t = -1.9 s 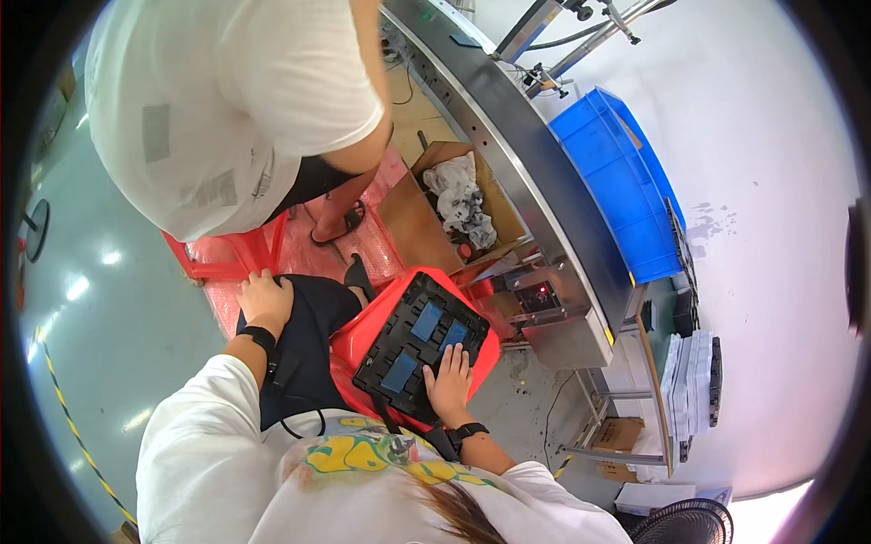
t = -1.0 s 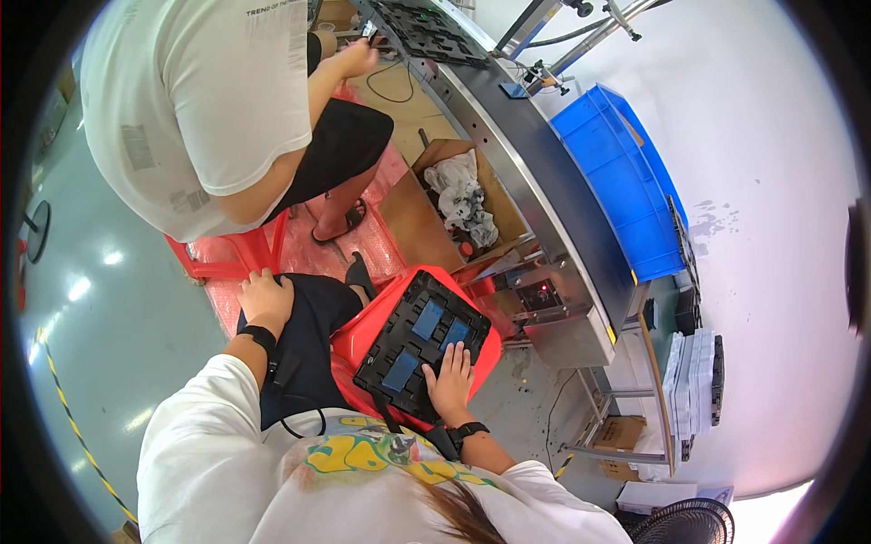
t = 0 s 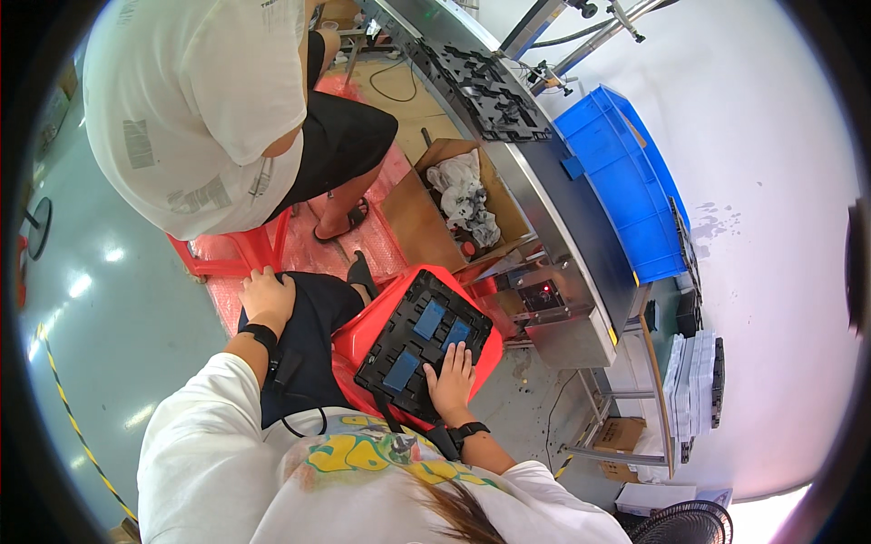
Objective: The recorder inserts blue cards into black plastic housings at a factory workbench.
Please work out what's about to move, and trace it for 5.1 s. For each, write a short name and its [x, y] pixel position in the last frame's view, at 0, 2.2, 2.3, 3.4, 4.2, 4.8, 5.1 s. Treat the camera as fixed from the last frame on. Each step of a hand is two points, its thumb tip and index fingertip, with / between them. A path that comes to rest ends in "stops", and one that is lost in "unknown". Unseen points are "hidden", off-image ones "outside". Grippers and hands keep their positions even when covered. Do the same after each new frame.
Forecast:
black plastic tray: [487, 92] [556, 295] [542, 284] [372, 343] [399, 339] [402, 340] [407, 340]
blue card: [573, 167] [444, 399] [431, 395] hidden hidden hidden hidden

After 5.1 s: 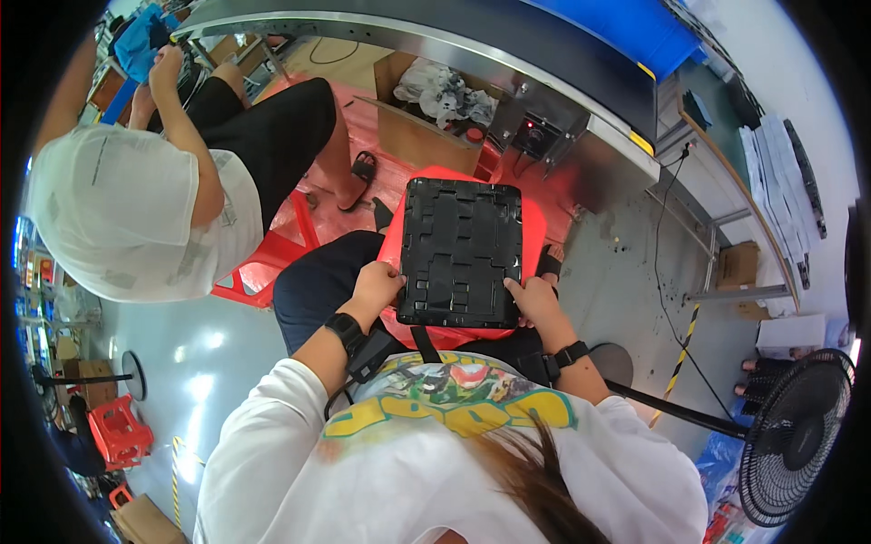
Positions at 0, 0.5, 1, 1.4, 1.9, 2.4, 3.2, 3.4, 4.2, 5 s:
left hand: [404, 280]/[395, 284] [419, 305]/[411, 289] unknown

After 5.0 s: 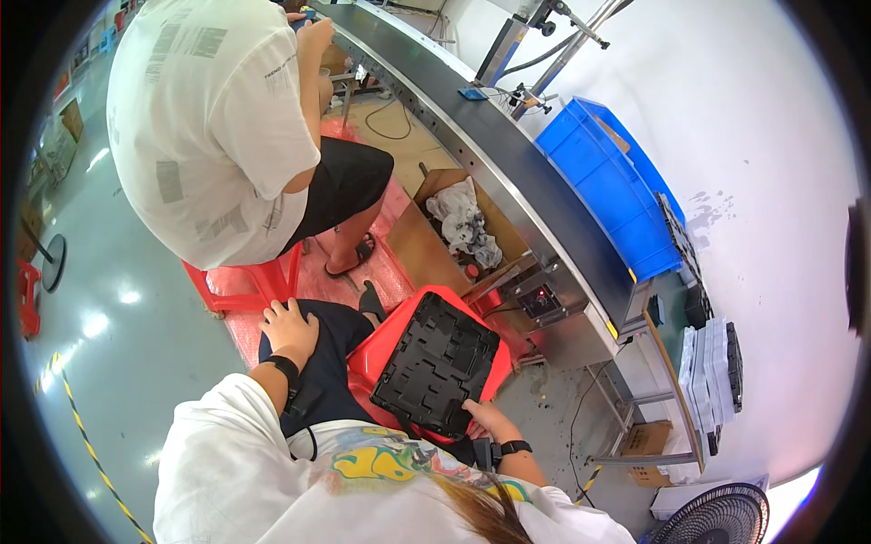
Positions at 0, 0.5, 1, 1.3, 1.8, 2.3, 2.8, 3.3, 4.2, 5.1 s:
blue card: [472, 94] [472, 94] [472, 94] [472, 94] [472, 94] [582, 196] [572, 218] [450, 327] [444, 330] [437, 345]
right hand: [464, 406]/[470, 419] [465, 406]/[470, 418] [464, 404]/[469, 417] [475, 386]/[481, 372] [606, 205]/[611, 220] [599, 243]/[611, 249] [623, 253]/[620, 258] [459, 340]/[457, 346] [416, 365]/[431, 344] [441, 339]/[445, 322]

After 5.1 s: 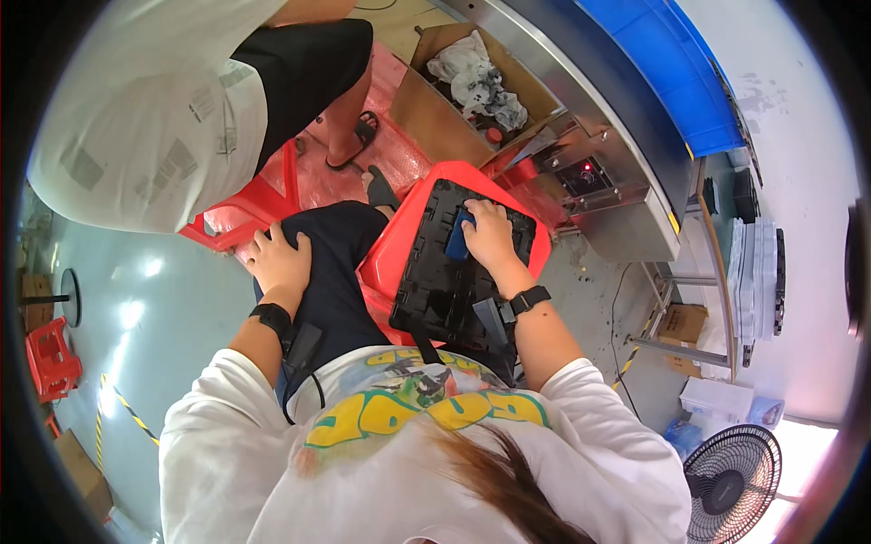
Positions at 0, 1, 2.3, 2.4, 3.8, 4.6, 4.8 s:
blue card: hidden outside [621, 57] [622, 59] [501, 248] stops
right hand: [465, 224]/[468, 203] [475, 201]/[472, 177] [616, 55]/[637, 48] [618, 58]/[639, 50] [507, 241]/[499, 227] [499, 245]/[504, 220] [501, 242]/[501, 217]

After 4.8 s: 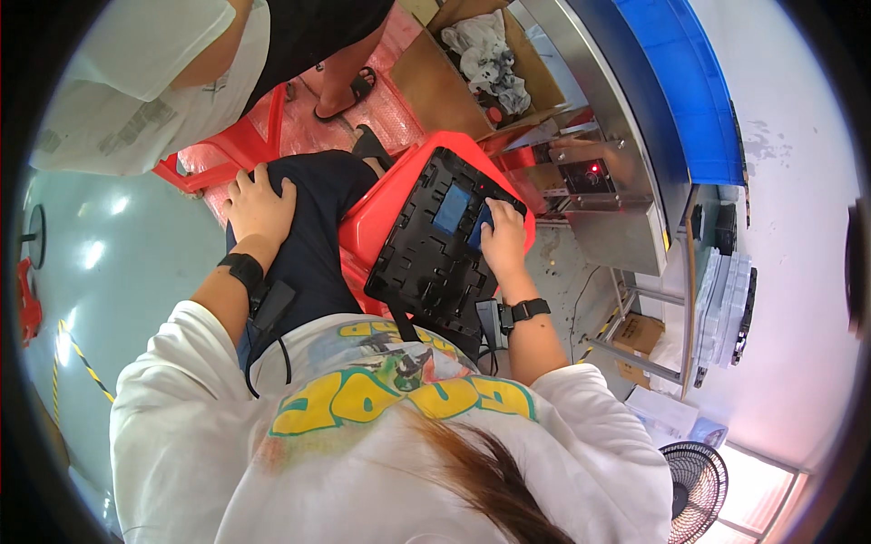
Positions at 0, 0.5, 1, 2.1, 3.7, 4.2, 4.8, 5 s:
right hand: [487, 224]/[491, 200] [493, 218]/[496, 205] [490, 222]/[498, 211] [466, 178]/[482, 166] [465, 224]/[487, 203] [487, 230]/[496, 210] [503, 228]/[510, 214] [518, 217]/[520, 208]

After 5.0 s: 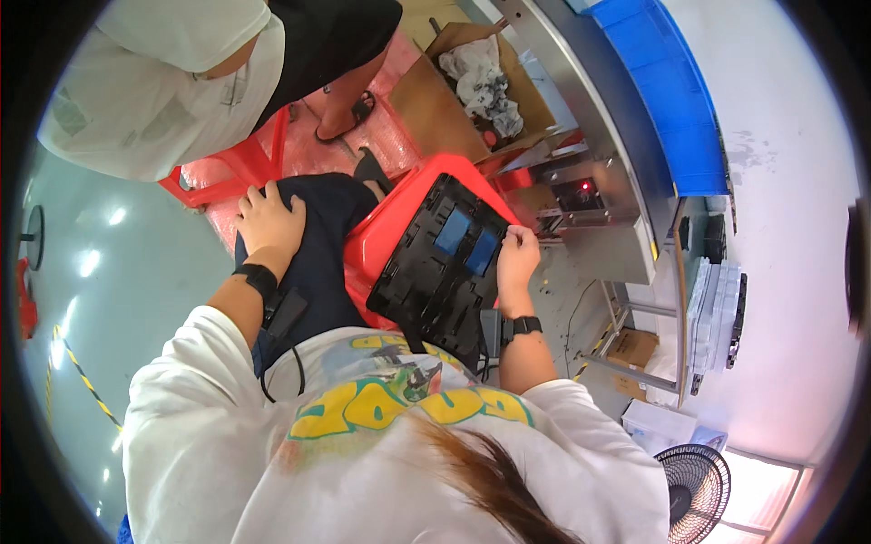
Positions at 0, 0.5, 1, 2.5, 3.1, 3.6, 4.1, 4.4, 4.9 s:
blue card: hidden [615, 47] [642, 111] [429, 281] [429, 284] [426, 288] stops
right hand: [512, 235]/[513, 227] [619, 128]/[607, 123] [647, 106]/[659, 123] [430, 284]/[426, 296] [430, 292]/[433, 309] [432, 294]/[438, 315] [431, 278]/[439, 261] [428, 278]/[434, 267] [450, 270]/[466, 245]

